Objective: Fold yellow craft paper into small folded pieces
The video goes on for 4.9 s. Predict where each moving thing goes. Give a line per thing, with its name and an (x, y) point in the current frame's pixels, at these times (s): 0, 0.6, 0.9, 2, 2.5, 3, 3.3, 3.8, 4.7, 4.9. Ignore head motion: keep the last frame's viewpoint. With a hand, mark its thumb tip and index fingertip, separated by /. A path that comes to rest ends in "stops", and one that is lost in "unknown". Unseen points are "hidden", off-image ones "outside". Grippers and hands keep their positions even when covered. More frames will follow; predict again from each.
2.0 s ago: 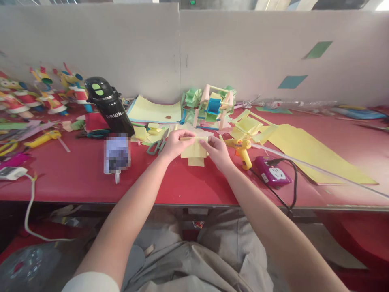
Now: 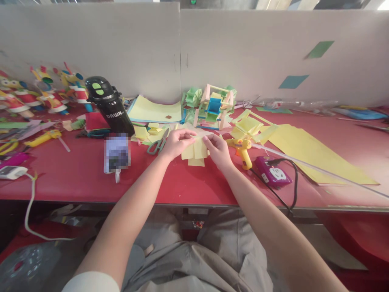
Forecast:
left hand: (197, 139)/(196, 136) (193, 139)/(196, 136) (193, 139)/(197, 136) (193, 137)/(194, 133) (192, 137)/(194, 133) (193, 137)/(194, 133) (192, 137)/(192, 132) (193, 145)/(197, 142) (197, 139)/(192, 145) (195, 138)/(192, 143)
right hand: (203, 137)/(204, 141) (198, 143)/(204, 142) (198, 143)/(205, 144) (203, 137)/(204, 142) (203, 138)/(204, 142) (204, 137)/(205, 142) (202, 138)/(203, 143) (203, 140)/(203, 145) (198, 141)/(203, 149) (198, 141)/(205, 150)

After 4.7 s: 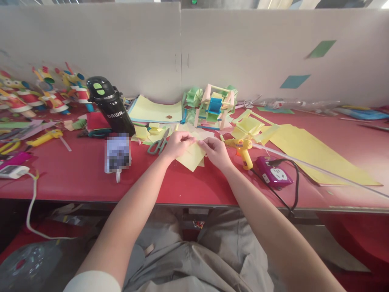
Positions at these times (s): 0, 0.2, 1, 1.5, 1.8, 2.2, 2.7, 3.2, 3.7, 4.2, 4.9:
pale yellow paper piece: (192, 154) (193, 153) (197, 144) (196, 144) (197, 145) (194, 143) (199, 142) (199, 142) (200, 145) (200, 145) (196, 144)
left hand: (197, 139)/(192, 145) (196, 138)/(193, 143) (196, 140)/(195, 140) (194, 139)/(192, 140) (194, 133)/(193, 139) (194, 136)/(193, 136) (198, 139)/(196, 132) (199, 138)/(194, 134) (201, 142)/(198, 139) (199, 138)/(196, 140) (194, 134)/(192, 138)
right hand: (198, 141)/(204, 149) (198, 141)/(206, 150) (197, 145)/(202, 140) (202, 146)/(201, 143) (203, 147)/(199, 143) (193, 152)/(193, 137) (202, 139)/(202, 142) (202, 139)/(201, 141) (204, 137)/(203, 144) (201, 139)/(202, 146) (200, 140)/(202, 147)

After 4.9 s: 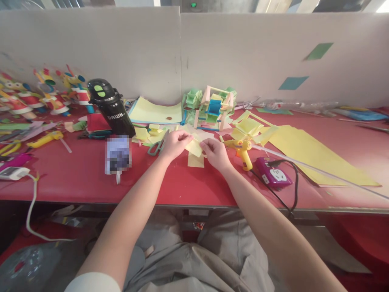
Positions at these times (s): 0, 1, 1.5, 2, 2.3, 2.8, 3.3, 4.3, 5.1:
left hand: (194, 135)/(191, 139) (196, 143)/(194, 137) (196, 141)/(196, 132) (197, 148)/(194, 138) (197, 148)/(200, 141) (197, 149)/(199, 135) (195, 146)/(194, 140) (196, 134)/(195, 142) (197, 136)/(198, 139)
right hand: (199, 141)/(202, 148) (206, 137)/(206, 135) (193, 149)/(198, 134) (208, 137)/(209, 137) (206, 140)/(209, 134) (208, 139)/(209, 138) (206, 137)/(206, 141) (195, 150)/(195, 146) (193, 150)/(194, 145)

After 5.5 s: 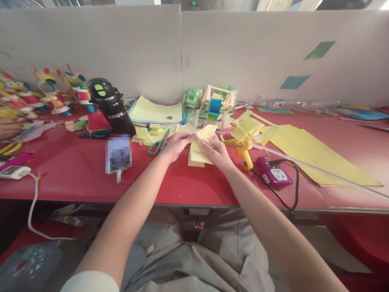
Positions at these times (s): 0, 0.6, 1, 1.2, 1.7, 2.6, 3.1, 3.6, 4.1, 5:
pale yellow paper piece: (201, 144) (198, 142) (193, 143) (189, 138) (200, 143) (203, 137) (202, 138) (203, 139) (201, 139) (195, 135)
left hand: (198, 134)/(198, 139) (194, 132)/(191, 141) (195, 138)/(192, 138) (190, 133)/(188, 131) (206, 145)/(207, 134) (199, 142)/(201, 138) (201, 141)/(196, 149) (199, 141)/(200, 146) (197, 140)/(199, 143) (190, 131)/(189, 139)

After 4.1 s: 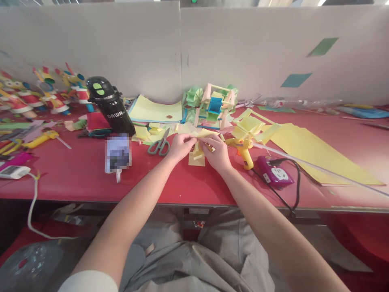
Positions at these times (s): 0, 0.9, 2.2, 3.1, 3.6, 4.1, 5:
pale yellow paper piece: (201, 138) (195, 134) (194, 133) (197, 141) (197, 141) (197, 143) (191, 147)
left hand: (197, 139)/(199, 142) (190, 130)/(189, 138) (185, 126)/(183, 135) (194, 133)/(189, 137) (197, 140)/(193, 131) (199, 141)/(195, 139) (190, 127)/(195, 136)
right hand: (203, 143)/(196, 140) (197, 145)/(191, 142) (198, 141)/(206, 151) (204, 139)/(206, 130) (202, 138)/(201, 139) (205, 137)/(204, 137) (203, 144)/(193, 138)

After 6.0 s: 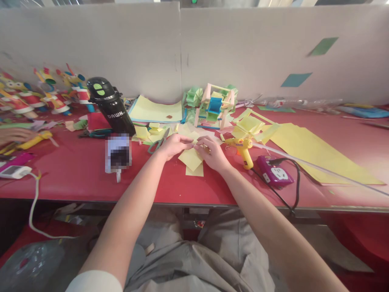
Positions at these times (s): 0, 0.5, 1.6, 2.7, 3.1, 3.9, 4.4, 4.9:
pale yellow paper piece: (191, 156) (192, 153) (194, 154) (194, 152) stops
right hand: (196, 146)/(196, 148) (195, 147)/(197, 146) (196, 146)/(198, 147) (202, 140)/(205, 140) (201, 139)/(203, 139) (204, 139)/(204, 146) stops

